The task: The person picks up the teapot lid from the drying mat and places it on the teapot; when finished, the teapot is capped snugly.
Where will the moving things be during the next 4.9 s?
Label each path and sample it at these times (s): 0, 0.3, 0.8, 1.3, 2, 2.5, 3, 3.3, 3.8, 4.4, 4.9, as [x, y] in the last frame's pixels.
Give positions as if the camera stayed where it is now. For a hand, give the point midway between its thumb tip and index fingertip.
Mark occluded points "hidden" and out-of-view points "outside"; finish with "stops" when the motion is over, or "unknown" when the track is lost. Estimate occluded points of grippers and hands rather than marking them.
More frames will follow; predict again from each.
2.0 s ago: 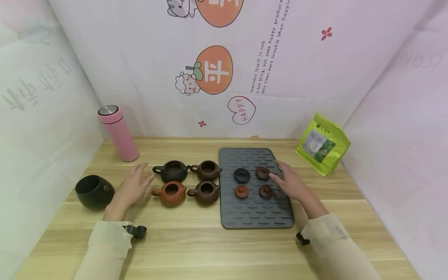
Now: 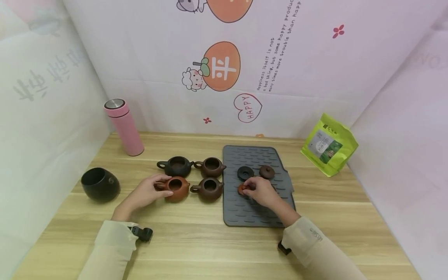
red-orange clay teapot lid: [243, 190] [242, 190] [236, 184] [215, 176] [186, 179] [176, 182] stops
left hand: [177, 185] [177, 185] [177, 185] [176, 185] [177, 185] [177, 185] [177, 185] [177, 185] [177, 185] [186, 179] [206, 183]
right hand: [247, 189] [247, 189] [241, 183] [220, 175] [191, 177] [180, 180] [177, 182] [177, 183] [182, 180] [226, 176] [259, 182]

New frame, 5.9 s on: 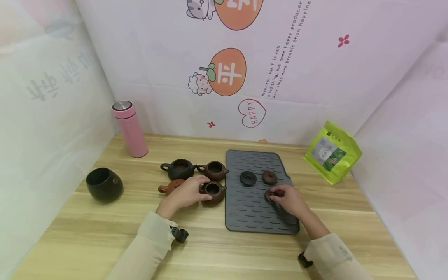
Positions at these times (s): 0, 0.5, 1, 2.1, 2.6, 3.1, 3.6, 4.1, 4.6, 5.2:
small dark brown teapot lid: [270, 195] [269, 194] [257, 187] [218, 185] [212, 189] stops
left hand: [215, 189] [216, 189] [216, 189] [216, 189] [216, 189] [216, 190] [216, 189] [200, 174] [182, 162] [181, 166]
right hand: [275, 195] [273, 193] [261, 187] [223, 184] [216, 188] [216, 188] [218, 186] [238, 177] [250, 176] [253, 177]

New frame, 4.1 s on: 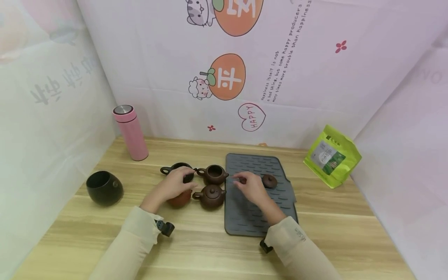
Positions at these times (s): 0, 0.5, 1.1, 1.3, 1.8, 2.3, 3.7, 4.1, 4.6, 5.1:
black teapot lid: [248, 182] [248, 182] [247, 182] [246, 181] [247, 181] [245, 179] [203, 164] [192, 166] [183, 167] [180, 169]
left hand: [200, 177] [182, 166] [181, 169] stops
right hand: [237, 180] [250, 179] [252, 180] [253, 180] [253, 180] [250, 177] [208, 162] [196, 163] [186, 163] [184, 166]

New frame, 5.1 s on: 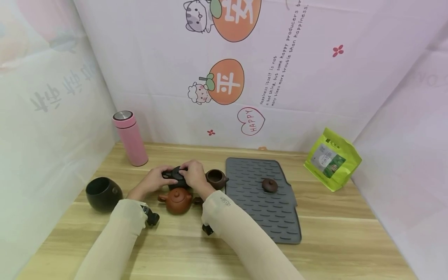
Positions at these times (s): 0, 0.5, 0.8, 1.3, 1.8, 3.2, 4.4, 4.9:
brown domed teapot lid: [270, 185] [270, 185] [270, 185] [270, 185] hidden [268, 184] [242, 172] [228, 170]
left hand: [181, 175] [181, 175] [182, 174] [198, 169] [212, 173] unknown
right hand: [184, 170] [184, 169] [192, 165] [219, 169] [258, 176] [275, 182] [247, 169] [233, 167]

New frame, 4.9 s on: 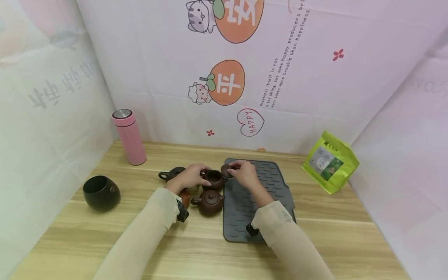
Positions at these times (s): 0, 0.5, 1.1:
brown domed teapot lid: [227, 171] [215, 174] [213, 175]
right hand: [232, 168] [219, 171] [217, 174]

